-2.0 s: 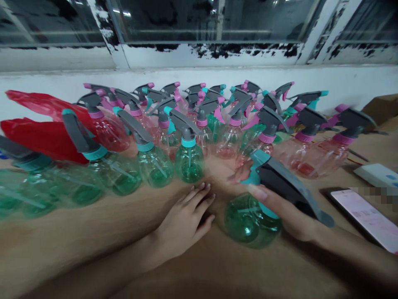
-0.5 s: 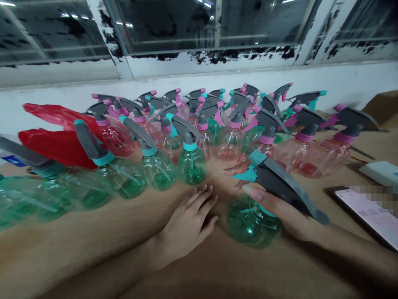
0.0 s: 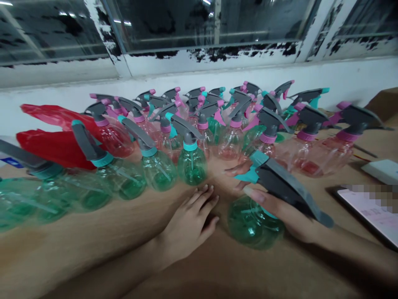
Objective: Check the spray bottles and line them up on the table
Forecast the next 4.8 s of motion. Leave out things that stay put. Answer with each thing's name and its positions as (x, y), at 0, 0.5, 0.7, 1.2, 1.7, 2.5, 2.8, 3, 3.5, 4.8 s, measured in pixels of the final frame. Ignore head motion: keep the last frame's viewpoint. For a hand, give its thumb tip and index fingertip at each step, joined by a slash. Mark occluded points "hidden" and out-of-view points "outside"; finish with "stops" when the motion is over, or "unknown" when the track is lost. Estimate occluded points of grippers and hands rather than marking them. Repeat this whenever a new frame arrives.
right hand: (243, 194)/(234, 197) (249, 196)/(237, 188) (248, 196)/(236, 189) (246, 190)/(237, 191) (242, 195)/(226, 184) (244, 197)/(231, 191) (243, 196)/(233, 192) (240, 197)/(232, 190) (242, 196)/(229, 190) (242, 188)/(242, 191)

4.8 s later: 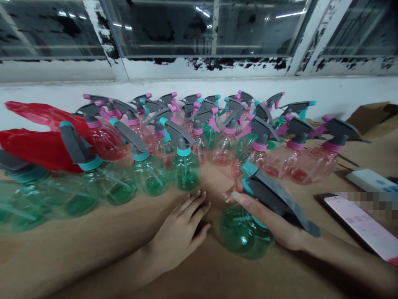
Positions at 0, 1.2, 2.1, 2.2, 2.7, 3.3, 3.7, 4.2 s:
right hand: (233, 196)/(233, 199) (233, 204)/(223, 199) (233, 204)/(221, 202) (233, 205)/(221, 203) (234, 204)/(225, 206) (238, 193)/(229, 197) (233, 200)/(225, 182) (239, 233)/(240, 181)

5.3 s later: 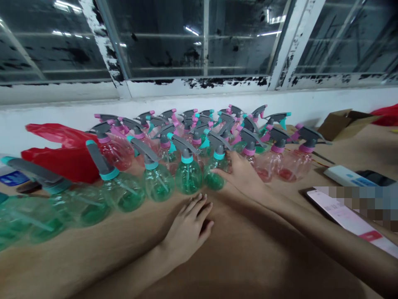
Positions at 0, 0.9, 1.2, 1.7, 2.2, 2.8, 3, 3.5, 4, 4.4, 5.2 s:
pink spray bottle: (248, 158) (249, 159) (247, 160) (271, 192) (284, 244) (256, 222) (245, 211) (246, 207) (247, 208) (248, 206) (249, 205)
left hand: (211, 221)/(212, 206) (248, 219)/(248, 203) (249, 218)/(250, 203) (256, 221)/(243, 186) (283, 288)/(264, 212) (240, 257)/(233, 205) (236, 254)/(227, 204) (238, 256)/(227, 207) (238, 255)/(227, 208) (238, 255)/(229, 208) (238, 253)/(225, 210)
right hand: (212, 170)/(222, 155) (242, 163)/(254, 146) (235, 163)/(248, 152) (254, 204)/(269, 185) (282, 249)/(260, 202) (237, 201)/(229, 197) (236, 196)/(222, 191) (242, 199)/(226, 191) (239, 200)/(220, 188) (236, 197)/(232, 200) (234, 191)/(228, 184)

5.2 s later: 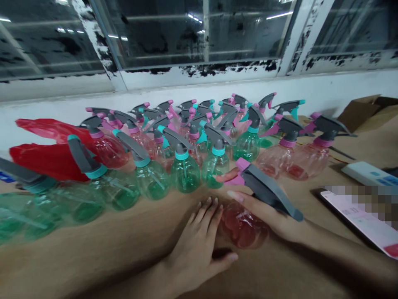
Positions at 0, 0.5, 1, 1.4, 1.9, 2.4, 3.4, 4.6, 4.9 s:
right hand: (232, 195)/(226, 185) (233, 197)/(223, 184) (233, 194)/(224, 184) (233, 196)/(225, 184) (235, 198)/(225, 186) (235, 188)/(239, 200) (237, 196)/(224, 180) (238, 198)/(226, 192) (238, 189)/(243, 200)

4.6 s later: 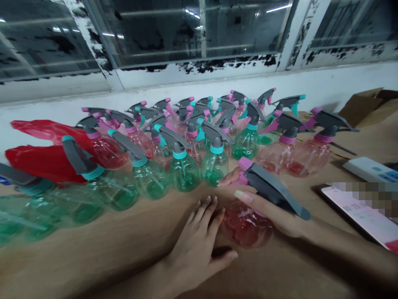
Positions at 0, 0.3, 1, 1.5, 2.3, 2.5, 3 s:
right hand: (236, 197)/(224, 191) (236, 188)/(241, 199) (236, 192)/(230, 187) (236, 193)/(230, 186) (236, 192)/(231, 186) (235, 191)/(231, 191) (238, 191)/(231, 190)

